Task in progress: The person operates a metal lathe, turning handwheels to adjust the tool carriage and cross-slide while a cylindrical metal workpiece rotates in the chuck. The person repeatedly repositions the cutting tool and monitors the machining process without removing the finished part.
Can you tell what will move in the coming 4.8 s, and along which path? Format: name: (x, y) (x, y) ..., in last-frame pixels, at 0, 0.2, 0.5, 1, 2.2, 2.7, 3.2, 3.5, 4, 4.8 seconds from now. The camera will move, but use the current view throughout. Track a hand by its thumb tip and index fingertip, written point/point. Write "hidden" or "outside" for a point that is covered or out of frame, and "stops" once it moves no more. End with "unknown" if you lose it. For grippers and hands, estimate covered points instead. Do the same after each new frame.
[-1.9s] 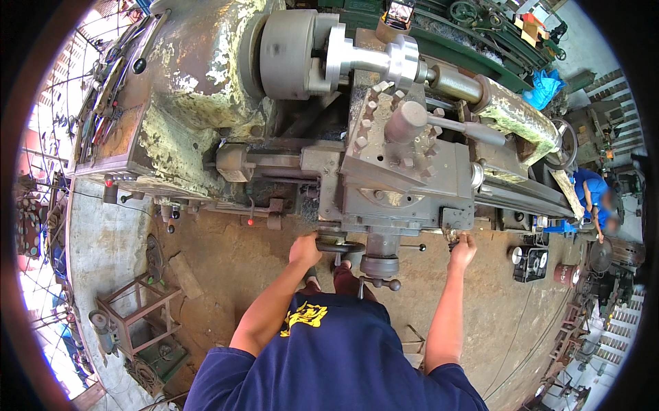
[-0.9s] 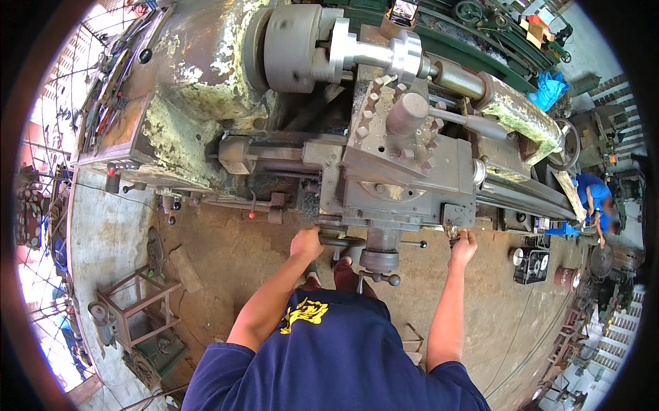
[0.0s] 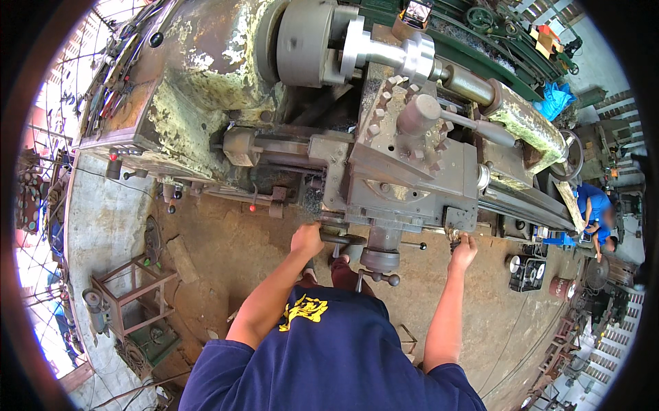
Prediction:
large black carriage handwheel: (342, 238) (342, 238) (341, 238) (342, 239) (335, 244) stops
left hand: (317, 241)/(318, 229) (317, 241)/(317, 228) (318, 241)/(318, 228) (318, 241)/(318, 227) (314, 247)/(313, 239) stops
right hand: (466, 232)/(459, 237) (465, 232)/(459, 237) (465, 232)/(460, 236) (465, 232)/(459, 236) (392, 276)/(377, 262) (365, 273)/(409, 257) (367, 276)/(403, 258) (357, 274)/(406, 259) (360, 269)/(409, 256) (374, 272)/(407, 253)

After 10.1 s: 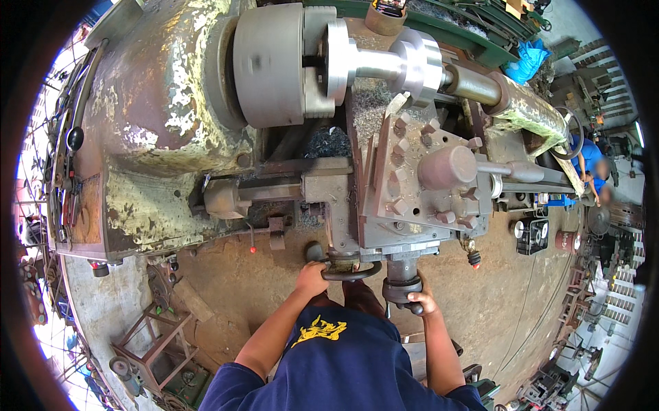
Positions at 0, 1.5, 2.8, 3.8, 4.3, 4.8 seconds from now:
left hand: (327, 275)/(325, 271) (328, 275)/(325, 271) (327, 275)/(324, 271) (326, 274)/(322, 268) (376, 299)/(367, 282) (333, 285)/(340, 284)
right hand: (410, 297)/(404, 271) (417, 294)/(398, 278) (413, 296)/(405, 269) (420, 289)/(396, 276) (420, 289)/(397, 277) (414, 292)/(404, 270)

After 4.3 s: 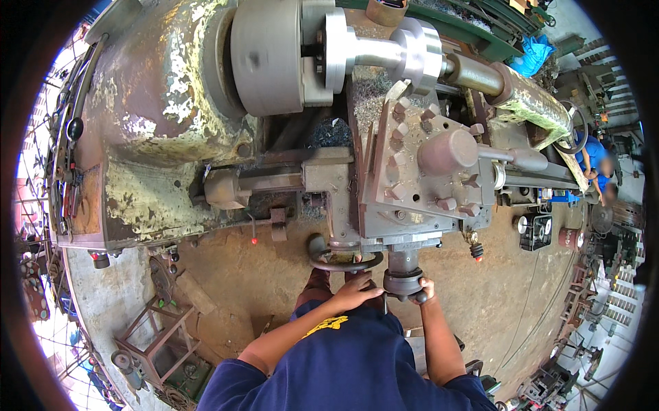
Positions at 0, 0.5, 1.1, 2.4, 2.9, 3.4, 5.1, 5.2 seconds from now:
large black carriage handwheel: (347, 262) (346, 261) (348, 262) (342, 262) (336, 267) (333, 269) (341, 263) (341, 262)
left hand: (377, 291)/(369, 274) (334, 276)/(341, 276) (319, 255)/(323, 261) (371, 257)/(379, 260) (307, 267)/(312, 271) (309, 261)/(315, 262) stops
right hand: (421, 281)/(398, 269) (415, 285)/(405, 262) (411, 285)/(410, 258) (402, 286)/(409, 258) (388, 291)/(413, 257) (386, 291)/(411, 257) (394, 288)/(398, 258) (394, 288)/(398, 258)

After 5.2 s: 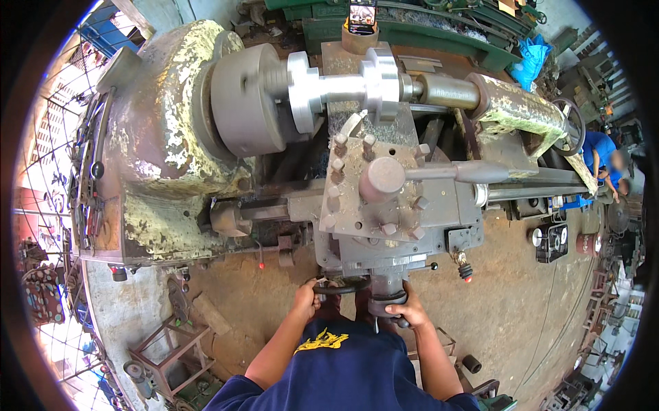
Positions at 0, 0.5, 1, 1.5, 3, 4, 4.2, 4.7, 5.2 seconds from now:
right hand: (387, 309)/(395, 280) (387, 309)/(397, 279) (385, 309)/(397, 278) (387, 309)/(396, 278) (387, 310)/(396, 279) (387, 308)/(395, 278) (389, 308)/(393, 278) (398, 306)/(387, 282) (435, 264)/(429, 267)

